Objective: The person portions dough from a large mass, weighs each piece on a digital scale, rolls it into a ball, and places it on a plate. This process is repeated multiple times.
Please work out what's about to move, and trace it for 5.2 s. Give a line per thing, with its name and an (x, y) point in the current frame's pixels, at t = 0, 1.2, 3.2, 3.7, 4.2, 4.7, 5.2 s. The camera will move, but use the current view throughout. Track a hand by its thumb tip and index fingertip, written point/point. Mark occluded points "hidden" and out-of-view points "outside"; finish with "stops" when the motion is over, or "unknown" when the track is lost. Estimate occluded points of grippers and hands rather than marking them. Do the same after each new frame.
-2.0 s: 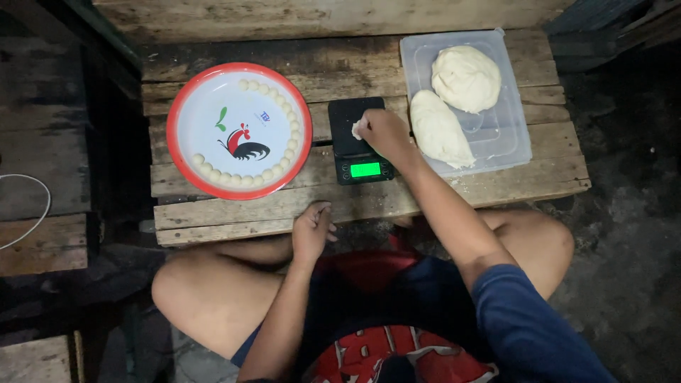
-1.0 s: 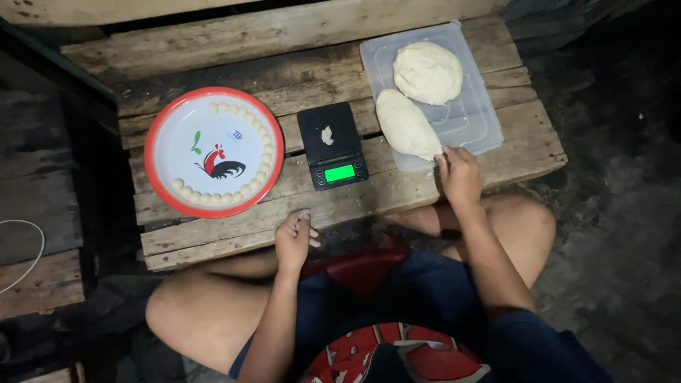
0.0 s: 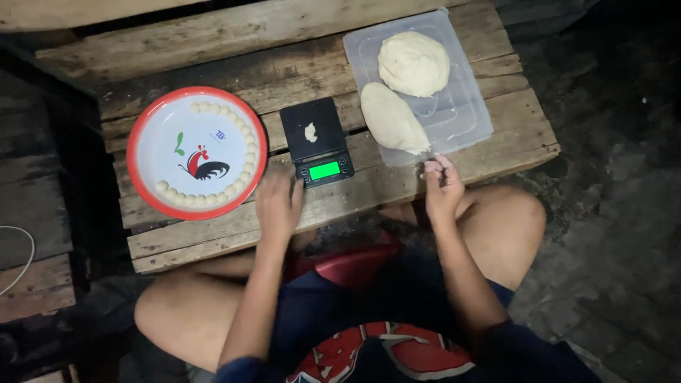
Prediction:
left hand: (301, 182)/(294, 182) (313, 150)/(309, 138) (363, 248)/(351, 228) (360, 263)/(368, 230) (348, 258)/(361, 235) (323, 241)/(326, 215) (337, 225)/(343, 190)
right hand: (432, 169)/(438, 155) (420, 164)/(424, 154) (356, 251)/(361, 222) (357, 313)/(365, 243) (328, 247)/(334, 215) (342, 299)/(323, 236) unknown

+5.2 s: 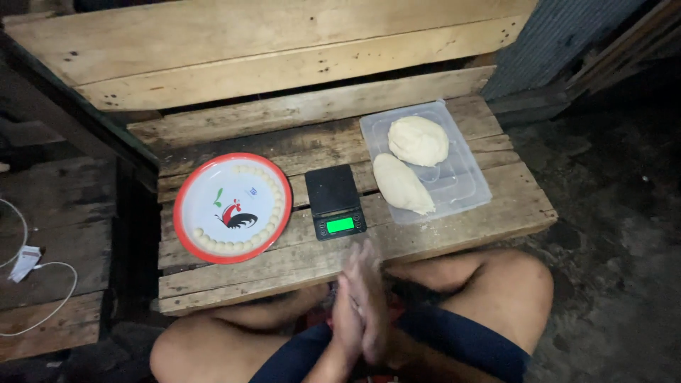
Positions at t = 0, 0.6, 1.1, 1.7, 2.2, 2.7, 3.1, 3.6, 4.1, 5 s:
small dough piece: hidden hidden hidden hidden hidden hidden hidden (358, 299) (228, 202) (222, 170)
left hand: (350, 272)/(357, 241) (381, 281)/(379, 260) (362, 281)/(368, 264) (370, 295)/(379, 271) (355, 291)/(362, 268) (387, 295)/(394, 279) (378, 291)/(380, 271) (366, 297)/(360, 282) (240, 200)/(240, 200) (221, 174)/(225, 175)

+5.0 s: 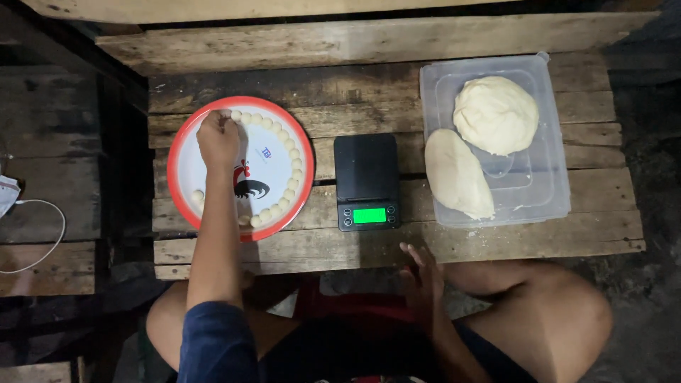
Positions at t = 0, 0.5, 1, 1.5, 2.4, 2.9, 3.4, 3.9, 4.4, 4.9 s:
small dough piece: (226, 114) (239, 118) stops
left hand: (224, 121)/(230, 122) (314, 228)/(305, 242) (399, 323)/(396, 327) (366, 283)/(358, 298) (380, 296)/(382, 297) (441, 288)/(450, 273) (453, 267)/(453, 237) (465, 235)/(474, 209) (478, 218)/(493, 190) (477, 216)/(489, 192)
right hand: (403, 271)/(410, 249) (388, 275)/(398, 280) (411, 288)/(408, 298) (387, 307)/(396, 318) (387, 313)/(397, 317) (476, 257)/(480, 245) (482, 216)/(485, 212) (486, 214)/(491, 212) (497, 219)/(503, 216) (500, 218)/(495, 219)

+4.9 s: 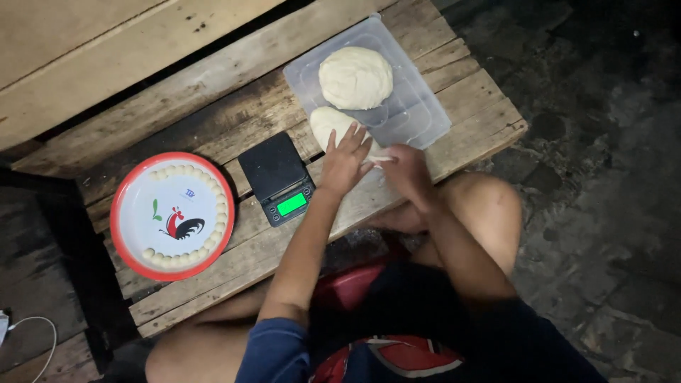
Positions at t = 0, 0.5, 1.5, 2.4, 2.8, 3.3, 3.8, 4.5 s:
small dough piece: (383, 159) (395, 140) (264, 170) (264, 164) (263, 168) (276, 174) stops
left hand: (374, 163)/(372, 139) (367, 161)/(357, 129) (273, 173)/(257, 176) (267, 170)/(255, 169) (270, 171)/(257, 172) (267, 187)/(258, 195) (315, 266)/(324, 266) (316, 264)/(308, 272)
right hand: (379, 155)/(379, 157) (406, 161)/(407, 129) (348, 200)/(373, 153) (348, 193)/(351, 160) (346, 193)/(346, 165) (346, 192)/(357, 182) (354, 187)/(361, 187) (363, 163)/(363, 148)

